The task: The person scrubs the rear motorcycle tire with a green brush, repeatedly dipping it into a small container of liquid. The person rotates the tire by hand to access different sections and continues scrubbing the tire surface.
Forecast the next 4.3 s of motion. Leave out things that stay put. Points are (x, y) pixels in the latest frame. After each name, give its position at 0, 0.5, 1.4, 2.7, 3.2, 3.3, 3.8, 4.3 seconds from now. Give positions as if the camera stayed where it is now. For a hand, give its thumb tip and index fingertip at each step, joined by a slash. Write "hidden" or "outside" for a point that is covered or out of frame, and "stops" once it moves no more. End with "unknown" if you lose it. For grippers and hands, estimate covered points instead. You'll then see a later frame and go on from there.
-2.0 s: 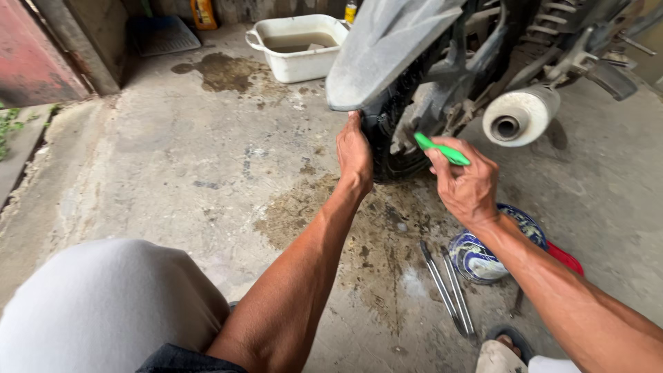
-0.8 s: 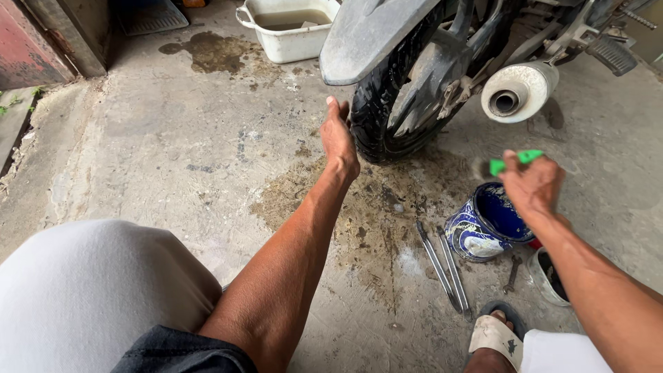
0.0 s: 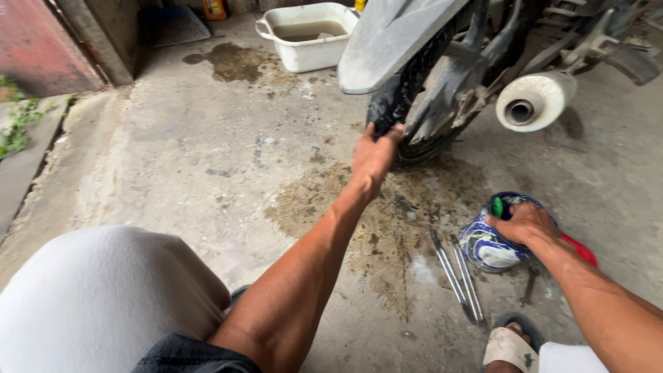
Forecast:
blue patterned can: (503, 234) (502, 239) (501, 236) (354, 210) (326, 183) (319, 171) (270, 41) outside
motorcycle rear wheel with black tire: (427, 91) (433, 90) (435, 103) stops
left hand: (400, 127)/(368, 126) (420, 135)/(383, 125) (403, 152)/(392, 163) (355, 158)/(347, 162) (325, 131)/(317, 135) (314, 121)/(307, 125) outside/(233, 16) outside
right hand: (488, 218)/(513, 211) (493, 205)/(513, 205) (492, 233)/(502, 230) (354, 236)/(358, 227) (330, 216)/(321, 207) (320, 207)/(311, 200) (279, 137)/(276, 119) outside

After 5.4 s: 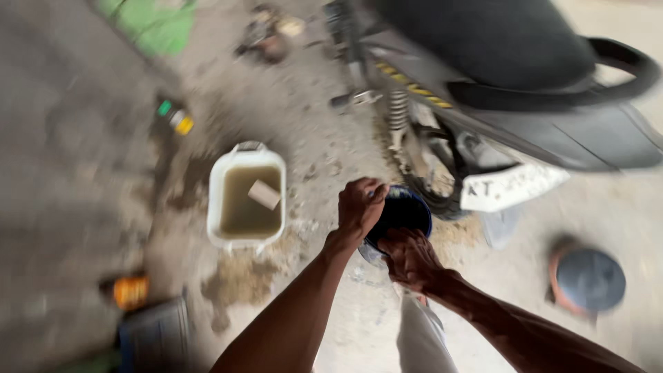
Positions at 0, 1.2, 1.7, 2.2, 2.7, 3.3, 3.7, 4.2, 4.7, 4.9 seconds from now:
green-handled brush: hidden (392, 249) (399, 248) (407, 247) (414, 246) (426, 249) (438, 245) (440, 248) (430, 247) (434, 247)
blue patterned can: (395, 226) (385, 263) (375, 265) (382, 266) (383, 277) stops
motorcycle rear wheel with black tire: (430, 166) (430, 166) (430, 166) (430, 166) (430, 166) (421, 164) (420, 162) (421, 160) (422, 156) (421, 154)
left hand: (388, 184)/(379, 182) (407, 244)/(410, 238) (410, 243)/(413, 240) (414, 242)/(416, 236) (414, 233)/(418, 224) (435, 219)/(434, 204) (433, 221)/(432, 206) (434, 222)/(434, 211) (436, 219)/(432, 202) (434, 223)/(430, 202)
right hand: (387, 258)/(385, 249) (382, 263)/(384, 259) (385, 256)/(389, 251) (398, 240)/(404, 236) (411, 245)/(410, 247) (423, 243)/(424, 238) (435, 242)/(437, 240) (437, 244)/(442, 239) (425, 241)/(425, 239) (430, 243)/(429, 245)

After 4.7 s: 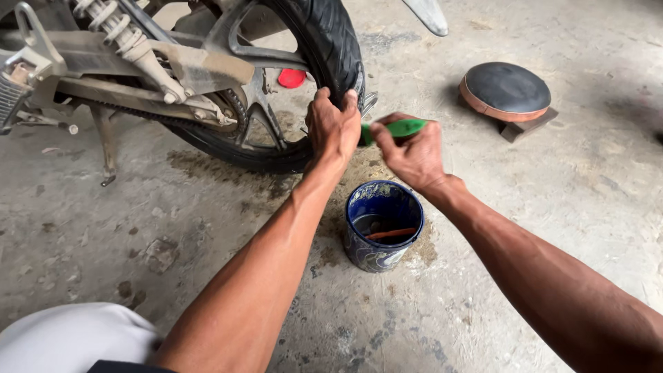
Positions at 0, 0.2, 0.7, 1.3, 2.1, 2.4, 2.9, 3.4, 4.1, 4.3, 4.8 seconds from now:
green-handled brush: (388, 131) (398, 142) (368, 209) (409, 121) (387, 65) (390, 60) (377, 102) (375, 90) (370, 179) (363, 208) (383, 149)
motorcycle rear wheel with black tire: (264, 85) (259, 79) (251, 80) (256, 82) (263, 82) (259, 83) (255, 77) (258, 72) (254, 74) (255, 71) (251, 81)
left hand: (351, 94)/(324, 92) (352, 99)/(319, 86) (350, 108)/(318, 87) (338, 107)/(322, 91) (344, 113)/(333, 107) (338, 119)/(335, 123) (334, 82)/(317, 72) (338, 101)/(331, 94) (338, 90)/(325, 81) (337, 88)/(325, 80) (333, 70)/(307, 56)
right hand: (372, 130)/(370, 134) (387, 141)/(390, 153) (362, 220)/(373, 218) (402, 114)/(394, 121) (374, 66)/(375, 57) (377, 61)/(381, 49) (365, 100)/(361, 96) (367, 87)/(363, 83) (365, 193)/(378, 192) (360, 209)/(377, 209) (378, 147)/(376, 153)

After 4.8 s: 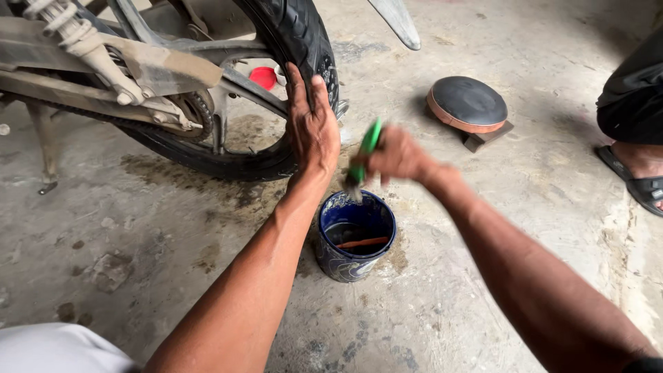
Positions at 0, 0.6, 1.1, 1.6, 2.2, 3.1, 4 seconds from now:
green-handled brush: (364, 157) (338, 64) (329, 81) (336, 86) (355, 54) (377, 59) (359, 192)
left hand: (314, 78)/(287, 64) (308, 73)/(292, 61) (304, 76)/(316, 71) (301, 76)/(290, 65) (302, 84)/(297, 77) (315, 93)/(316, 93) (312, 86)/(303, 71)
right hand: (359, 155)/(357, 162) (322, 67)/(322, 38) (319, 84)/(317, 63) (323, 89)/(320, 74) (337, 52)/(342, 32) (356, 57)/(361, 38) (361, 205)/(366, 210)

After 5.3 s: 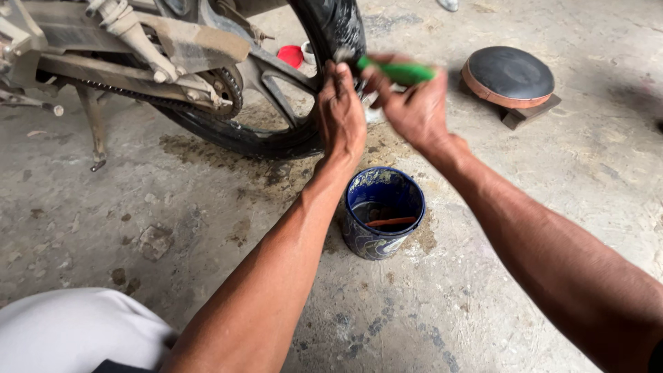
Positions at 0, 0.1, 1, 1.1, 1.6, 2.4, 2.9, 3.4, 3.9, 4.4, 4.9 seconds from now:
green-handled brush: (383, 68) (402, 41) (390, 64) (395, 59) (393, 75) (409, 74) (405, 113) (368, 210) (409, 83) (377, 68) (392, 46)
left hand: (339, 67)/(334, 65) (341, 64)/(332, 59) (345, 73)/(337, 71) (344, 71)/(338, 69) (345, 73)/(340, 71) (344, 75)/(337, 74) (339, 75)/(334, 71) (353, 83)/(342, 77) (341, 84)/(330, 78) (345, 75)/(350, 67) (348, 71)/(332, 57)
right hand: (365, 67)/(367, 57) (383, 33)/(385, 24) (369, 59)/(371, 53) (377, 50)/(381, 43) (379, 68)/(377, 61) (392, 66)/(392, 61) (392, 124)/(388, 116) (363, 214)/(370, 205) (395, 92)/(384, 96) (364, 56)/(365, 46) (372, 50)/(372, 40)

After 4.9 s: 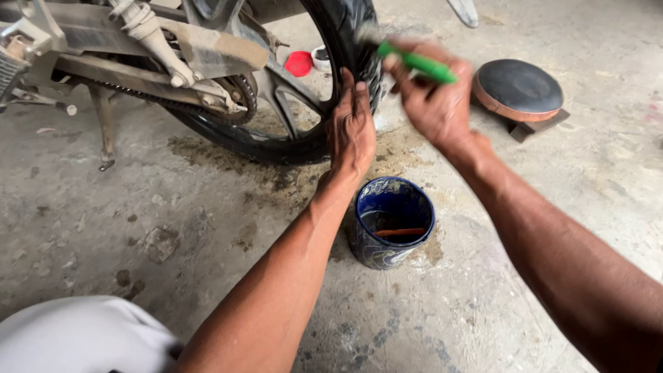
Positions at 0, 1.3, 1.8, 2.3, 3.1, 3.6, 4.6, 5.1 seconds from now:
green-handled brush: (406, 58) (425, 105) (379, 212) (400, 49) (402, 68) (402, 74) (405, 79) (373, 197)
motorcycle rear wheel with black tire: (275, 77) (268, 78) (270, 84) (266, 84) (268, 96) (267, 88) (268, 80) (265, 78)
left hand: (360, 82)/(344, 66) (348, 85)/(340, 82) (353, 85)/(345, 82) (350, 89)/(342, 86) (338, 66)/(323, 70) (348, 69)/(331, 75) (351, 67)/(334, 70) (343, 71)/(338, 71)
right hand: (385, 62)/(385, 51) (406, 101)/(402, 100) (379, 217)/(388, 210) (386, 47)/(385, 43) (382, 68)/(380, 59) (380, 71)/(381, 68) (385, 71)/(385, 61) (379, 208)/(386, 197)

